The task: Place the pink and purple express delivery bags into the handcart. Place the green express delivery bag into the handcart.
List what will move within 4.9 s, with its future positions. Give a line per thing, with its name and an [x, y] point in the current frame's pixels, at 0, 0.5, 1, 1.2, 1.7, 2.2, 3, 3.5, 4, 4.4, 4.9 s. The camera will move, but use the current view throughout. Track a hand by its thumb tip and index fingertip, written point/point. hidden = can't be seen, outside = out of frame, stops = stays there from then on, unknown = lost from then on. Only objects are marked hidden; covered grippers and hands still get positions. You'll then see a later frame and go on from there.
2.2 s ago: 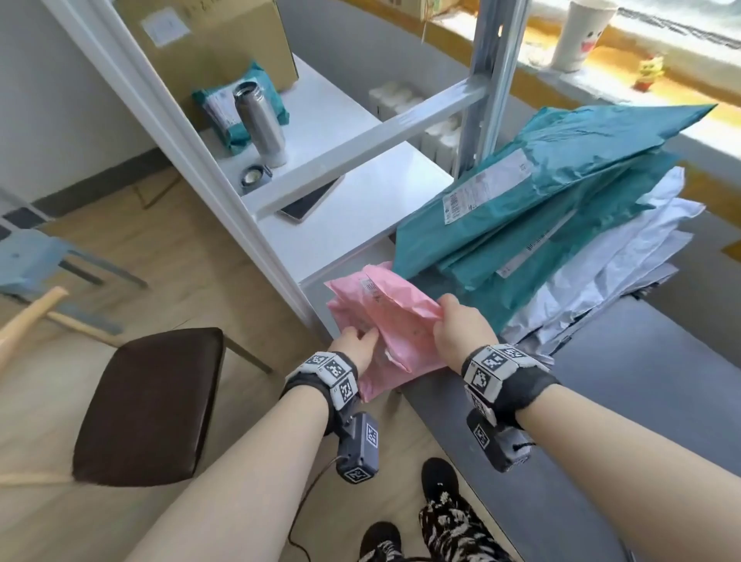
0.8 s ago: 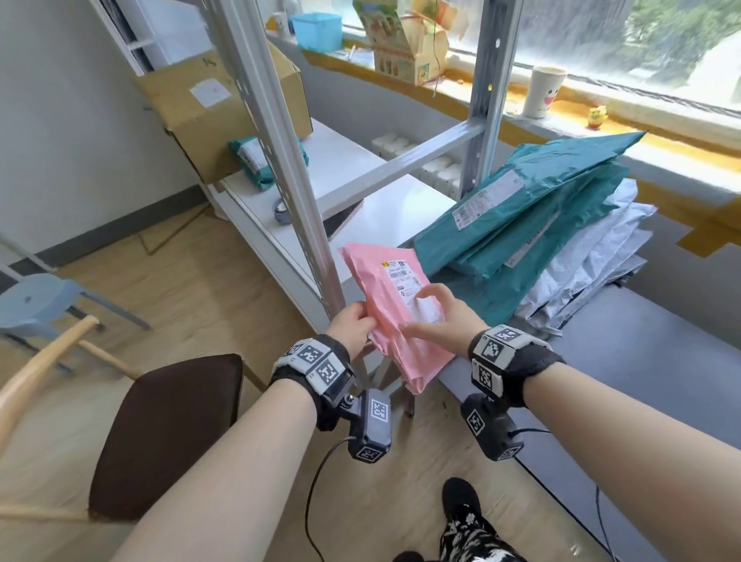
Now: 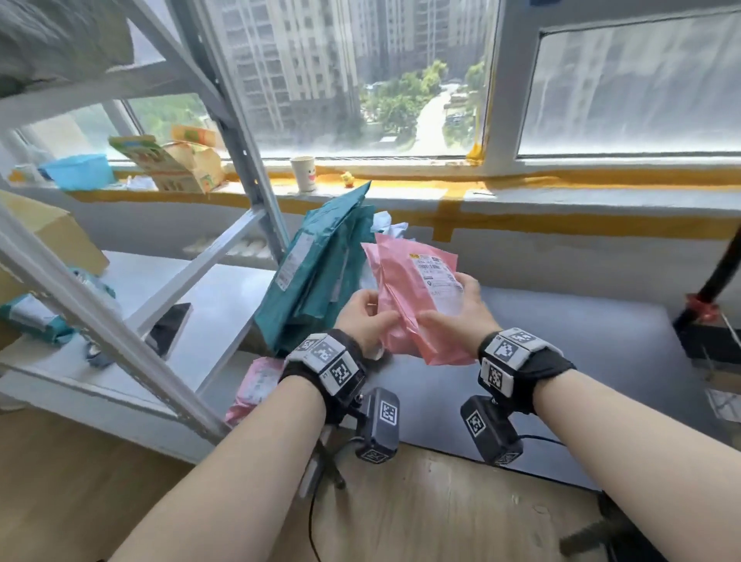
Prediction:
pink delivery bag with white label: [384, 290] [683, 298] outside outside outside outside outside stops
pink delivery bag with yellow-marked label: [428, 297] outside outside outside outside outside outside outside stops
left hand: [400, 316]/[389, 306] [701, 311]/[713, 286] outside outside outside outside outside outside outside outside [510, 374]/[490, 350]
right hand: [417, 313]/[452, 272] [740, 322]/outside outside outside outside outside outside outside outside outside [578, 366]/[578, 342]

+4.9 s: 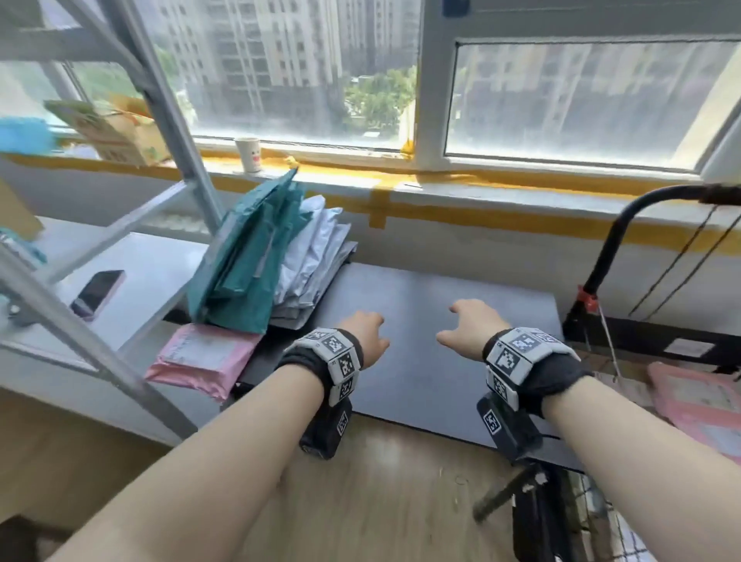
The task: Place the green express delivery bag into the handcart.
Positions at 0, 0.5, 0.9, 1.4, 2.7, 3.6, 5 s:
pink delivery bag with long label: [203, 357] [203, 357] [203, 357] [216, 358] [186, 350] [171, 370] [172, 381]
long green delivery bag: [232, 249] [232, 249] [232, 249] [236, 222] [211, 232] [189, 248] [188, 268]
left hand: [389, 333]/[381, 315] [201, 347]/[204, 338] [178, 364]/[174, 360] [203, 352]/[168, 361] [145, 357]/[122, 347] [126, 373]/[108, 358] [134, 381]/[120, 363]
right hand: [444, 329]/[454, 312] [260, 346]/[274, 328] [233, 322]/[237, 307] [226, 255]/[208, 239] [228, 248]/[217, 247] [224, 259]/[211, 257] [245, 283]/[237, 286]

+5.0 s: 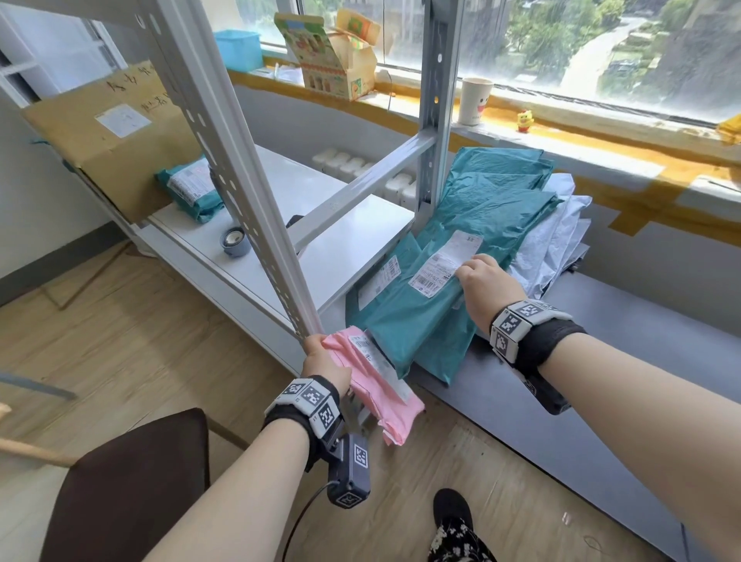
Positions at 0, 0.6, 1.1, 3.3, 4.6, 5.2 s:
pink delivery bag with long label: [373, 380] [383, 281] [415, 296] [422, 311] [428, 304] [435, 291]
long green delivery bag: [452, 272] [466, 271] [495, 265] [495, 265] [495, 265] [496, 276]
small green delivery bag: [380, 282] [380, 282] [380, 282] [420, 248] [586, 363] [592, 355]
left hand: [339, 370]/[325, 341] [362, 293]/[363, 275] [446, 338]/[447, 290] [431, 349]/[463, 325] [454, 346]/[470, 319] [448, 325]/[469, 286]
right hand: [477, 288]/[462, 287] [483, 291]/[469, 282] [492, 330]/[480, 308] [446, 221]/[460, 223] [539, 385]/[543, 391] [484, 317]/[491, 318]

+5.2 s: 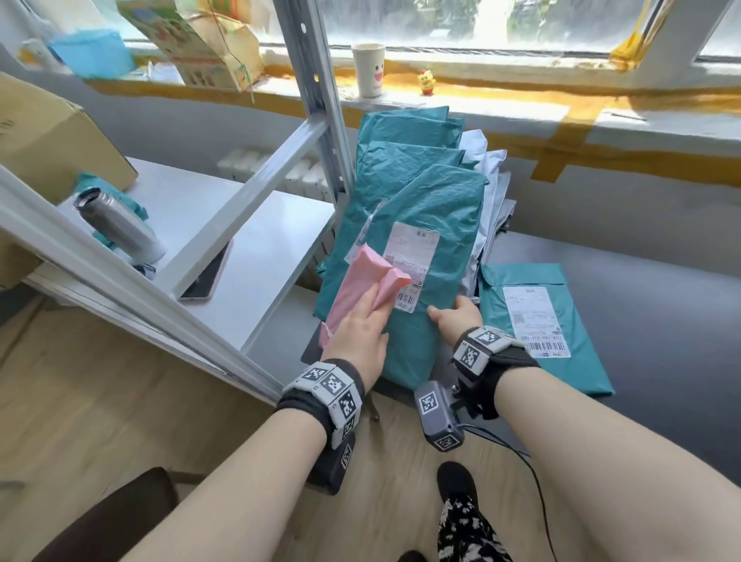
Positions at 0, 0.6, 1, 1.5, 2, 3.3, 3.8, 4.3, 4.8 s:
pink delivery bag with long label: [361, 295] [349, 304] [353, 305] [421, 300] [436, 342] [325, 386] [349, 336] [450, 349] [595, 323]
long green delivery bag: [419, 267] [383, 243] [385, 247] [516, 264] [561, 340] [369, 306] [436, 228] [582, 278] outside
green delivery bag with yellow-marked label: hidden hidden hidden [605, 199] [485, 295] [565, 301] stops
green delivery bag with red-marked label: [382, 180] [382, 180] [382, 180] [382, 180] [382, 180] hidden hidden [504, 329] [626, 328]
left hand: [383, 329]/[396, 281] [348, 297]/[352, 266] [352, 299]/[359, 267] [415, 290]/[424, 256] [424, 333]/[432, 294] [304, 370]/[310, 346] [320, 319]/[327, 293] [431, 326]/[434, 296] [616, 325]/[595, 258]
right hand: [422, 306]/[431, 304] [393, 257]/[428, 244] [391, 263]/[409, 252] [523, 286]/[542, 275] [586, 338]/[605, 347] [388, 304]/[398, 294] [451, 245]/[470, 232] [598, 274]/[608, 273] outside

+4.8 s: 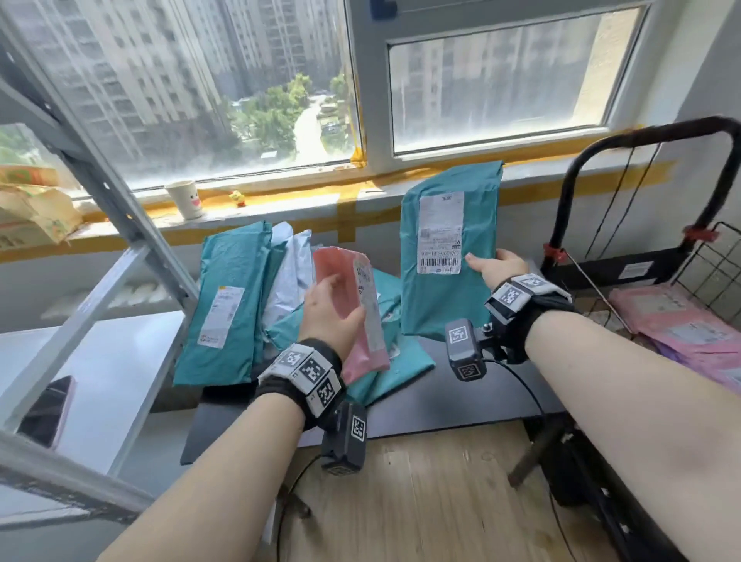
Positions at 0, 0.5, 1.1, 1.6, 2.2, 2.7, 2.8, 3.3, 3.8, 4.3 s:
pink delivery bag with long label: [352, 311] [562, 264] [679, 284] [666, 273] [653, 323] [655, 330] [665, 335] [663, 332] [649, 321] [653, 321]
long green delivery bag: [448, 249] [736, 214] outside [687, 400] [670, 422] [661, 422] stops
left hand: [358, 306]/[338, 275] [632, 259]/[603, 220] outside [704, 260]/[703, 253] [688, 298]/[694, 291] [692, 304]/[687, 285] [694, 306]/[690, 289] [673, 305]/[659, 294] [661, 296]/[648, 290] [689, 285]/[678, 286]
right hand: [464, 253]/[471, 256] outside outside outside [700, 415]/[686, 404] [718, 341]/[699, 346] [712, 334]/[703, 340] [684, 328]/[685, 334] [665, 333]/[662, 325] [706, 309]/[698, 310]

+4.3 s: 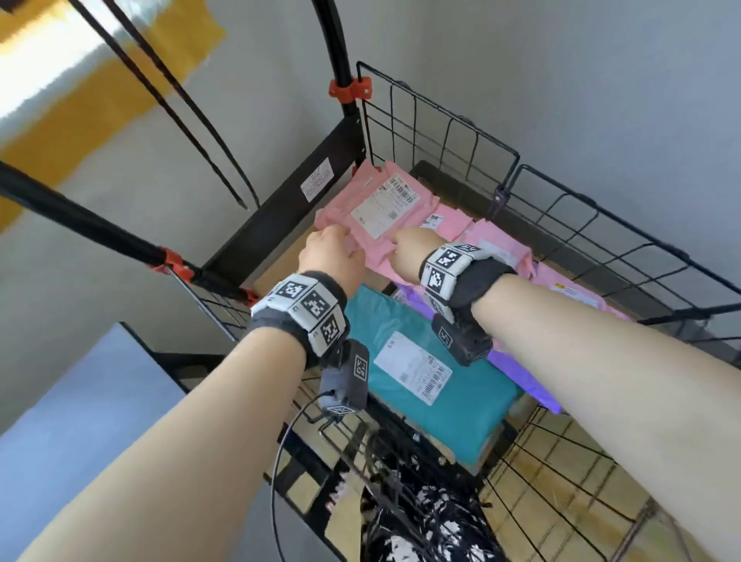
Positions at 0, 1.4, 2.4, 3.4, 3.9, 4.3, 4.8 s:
green delivery bag with yellow-marked label: hidden outside outside hidden [186, 248] [307, 191] [321, 195]
green delivery bag with red-marked label: outside outside outside outside [505, 429] [480, 358] [395, 355]
left hand: [356, 248]/[352, 238] outside outside outside [100, 309]/[112, 323] [272, 227]/[275, 236] [281, 213]/[281, 221]
right hand: [399, 251]/[395, 245] outside outside/[14, 558] outside [537, 297]/[537, 303] [484, 306]/[487, 326] [424, 320]/[420, 307]

